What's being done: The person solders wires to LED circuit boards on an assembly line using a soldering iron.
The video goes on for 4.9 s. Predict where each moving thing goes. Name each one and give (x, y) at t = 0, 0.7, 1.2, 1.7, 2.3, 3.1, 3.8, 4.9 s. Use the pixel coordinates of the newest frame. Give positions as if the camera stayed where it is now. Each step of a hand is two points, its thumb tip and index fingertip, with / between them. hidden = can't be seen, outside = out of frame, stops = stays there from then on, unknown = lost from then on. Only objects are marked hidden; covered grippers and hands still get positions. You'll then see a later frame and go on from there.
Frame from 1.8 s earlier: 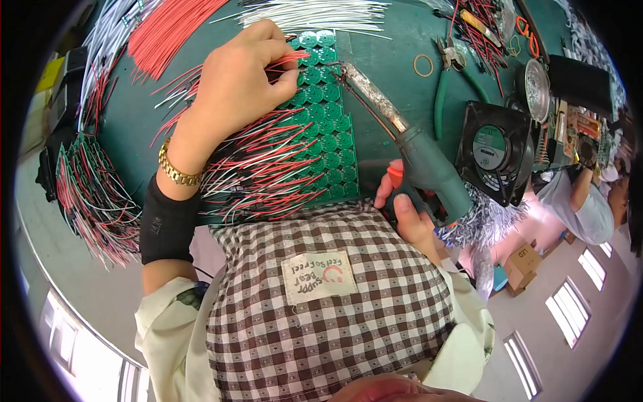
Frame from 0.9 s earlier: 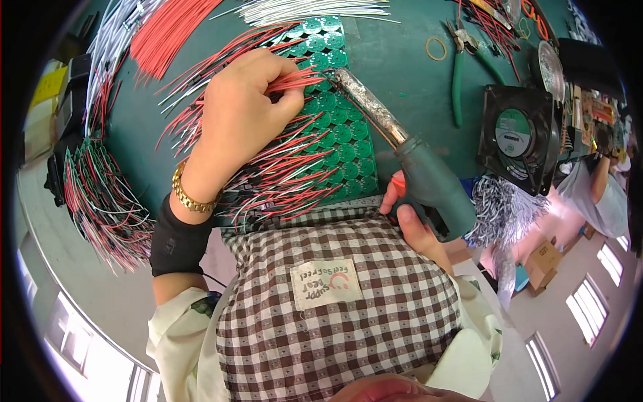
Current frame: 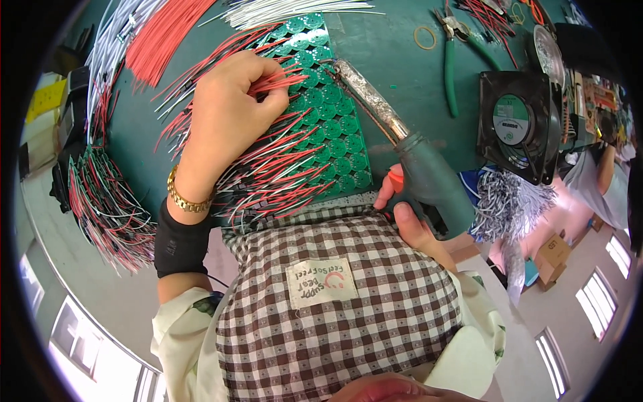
green soldering gun: (413, 150) (422, 167) (406, 169) (405, 167) (436, 165) (433, 173) (413, 178) (409, 188)
small bunch of red wires: (275, 81) (278, 104) (273, 95) (279, 91) (286, 84) (304, 103) (303, 97) (299, 98)
left hand: (274, 88)/(275, 77) (282, 104)/(282, 94) (282, 102)/(277, 93) (286, 100)/(279, 91) (284, 89)/(281, 79) (304, 109)/(301, 103) (300, 102)/(296, 98) (299, 105)/(293, 105)
right hand: (389, 206)/(387, 184) (402, 219)/(400, 174) (392, 223)/(383, 188) (383, 217)/(381, 193) (406, 218)/(409, 171) (409, 222)/(406, 182) (395, 228)/(398, 198) (396, 209)/(398, 196)

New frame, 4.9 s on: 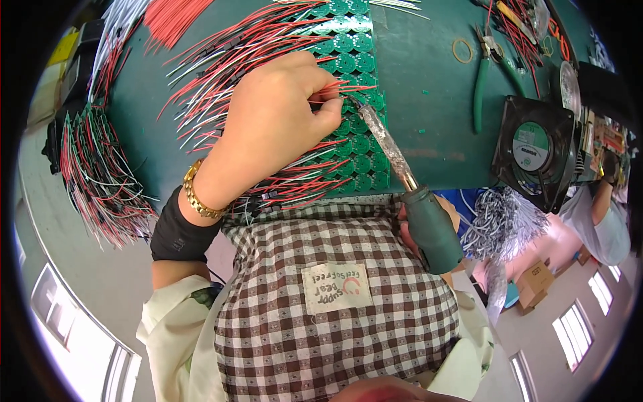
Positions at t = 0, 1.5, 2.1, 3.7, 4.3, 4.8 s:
green soldering gun: (418, 200) (450, 196) (440, 209) (451, 212) (434, 225) (425, 221)
small bunch of red wires: (331, 91) (336, 91) (309, 116) (303, 128) (309, 139) (311, 140)
left hand: (329, 99)/(323, 97) (331, 97)/(328, 91) (306, 120)/(307, 112) (304, 128)/(304, 124) (315, 139)/(314, 136) (316, 140)/(314, 135)
right hand: (402, 219)/(407, 207) (413, 225)/(419, 196) (408, 239)/(414, 210) (411, 233)/(414, 217) (411, 246)/(412, 226) (403, 244)/(408, 226)

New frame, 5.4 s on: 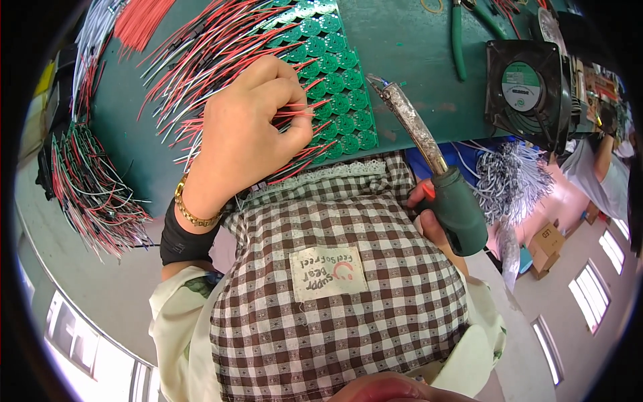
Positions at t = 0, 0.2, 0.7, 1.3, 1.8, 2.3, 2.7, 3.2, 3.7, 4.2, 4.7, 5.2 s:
green soldering gun: (447, 181) (445, 179) (437, 199) (427, 194) (425, 194) (445, 197) (442, 194) (434, 201) (424, 201) (456, 184) (484, 110) (470, 119)
small bunch of red wires: (292, 113) (292, 114) (319, 126) (304, 121) (306, 123) (307, 123) (306, 123) (313, 138) (312, 138) (315, 132) hidden hidden
left hand: (297, 111)/(294, 106) (298, 112)/(297, 106) (315, 126)/(319, 118) (305, 116)/(306, 116) (308, 118)/(308, 117) (308, 119)/(309, 119) (308, 119)/(310, 117) (313, 137)/(314, 135) (308, 137)/(308, 134) (307, 132)/(308, 130) (277, 108)/(274, 102) outside
right hand: (418, 211)/(420, 192) (416, 212)/(417, 191) (416, 224)/(415, 209) (411, 224)/(409, 204) (410, 221)/(407, 199) (418, 225)/(411, 210) (411, 224)/(412, 208) (411, 236)/(413, 214) (405, 237)/(408, 212) (427, 221)/(422, 190) (455, 153)/(452, 120) (445, 159)/(446, 126)

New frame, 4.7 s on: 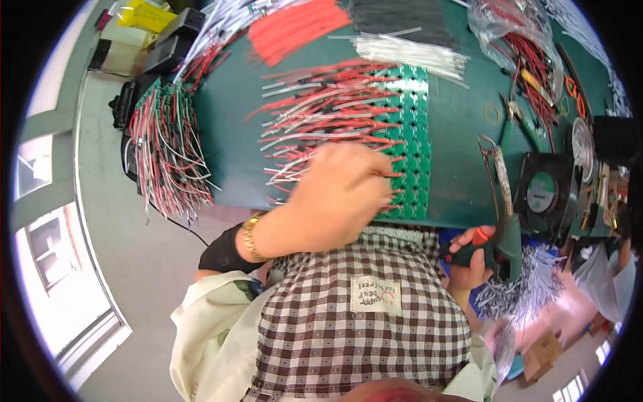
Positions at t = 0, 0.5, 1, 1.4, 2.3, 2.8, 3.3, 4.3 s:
green soldering gun: (507, 224) (496, 230) (501, 237) (505, 243) (522, 174) (494, 188) (493, 188) (532, 201)
small bunch of black wires: hidden hidden (409, 12) (461, 73) (378, 76) (394, 93) (398, 93) (406, 91)
left hand: (373, 191)/(374, 187) (356, 9)/(349, 5) (405, 7)/(395, 4) (452, 52)/(451, 45) (387, 82)/(385, 75) (395, 106)/(392, 96) (401, 104)/(399, 96) (407, 106)/(405, 97)

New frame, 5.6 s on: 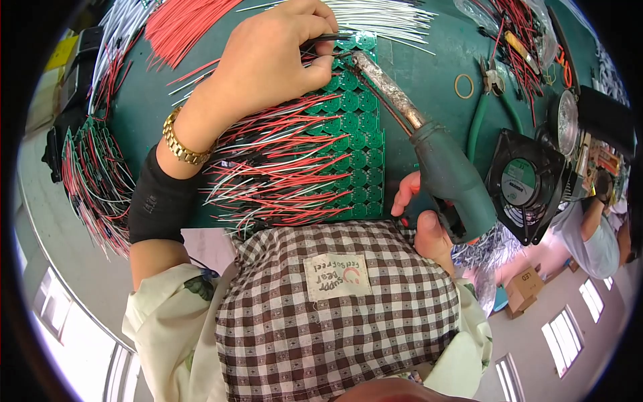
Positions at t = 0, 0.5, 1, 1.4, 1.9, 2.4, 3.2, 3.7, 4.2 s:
green soldering gun: (428, 137) (467, 142) (458, 154) (447, 146) (424, 131) (420, 133) (441, 154) (422, 161) (402, 158)
small bunch of black wires: (320, 40) (320, 36) (324, 40) (327, 44) (331, 49) (327, 52) (322, 49) (331, 66) (324, 68)
left hand: (327, 55)/(317, 48) (327, 52)/(319, 44) (316, 13)/(309, 8) (334, 56)/(332, 44) (333, 64)/(329, 55) (331, 64)/(324, 58) (328, 58)/(327, 46) (325, 77)/(324, 69) (322, 77)/(320, 69)
right hand: (411, 229)/(406, 180) (454, 223)/(434, 160) (440, 219)/(426, 165) (428, 219)/(417, 161) (401, 201)/(397, 182) (403, 209)/(397, 175) (421, 219)/(416, 167) (403, 227)/(399, 173) (387, 227)/(386, 187)

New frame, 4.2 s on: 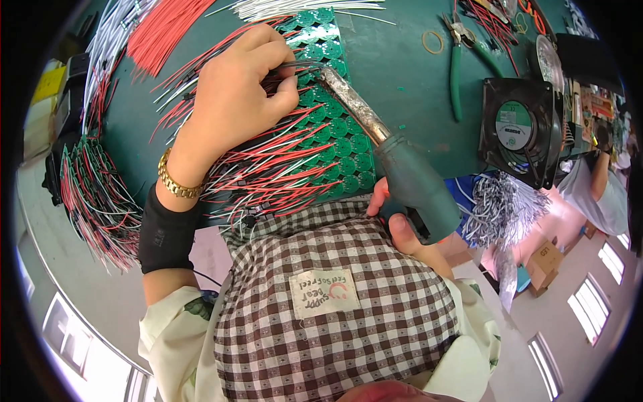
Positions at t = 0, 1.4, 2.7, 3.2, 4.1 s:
green soldering gun: (393, 151) (412, 178) (423, 174) (421, 182) (432, 190)
small bunch of black wires: (287, 68) (275, 101) (280, 105) (277, 110) (291, 112)
left hand: (287, 79)/(284, 71) (279, 106)/(277, 99) (277, 107)/(276, 100) (288, 112)/(287, 104) (293, 114)/(289, 109)
right hand: (383, 229)/(380, 184) (388, 217)/(383, 205) (395, 227)/(397, 183) (396, 230)/(397, 193) (406, 229)/(401, 204)

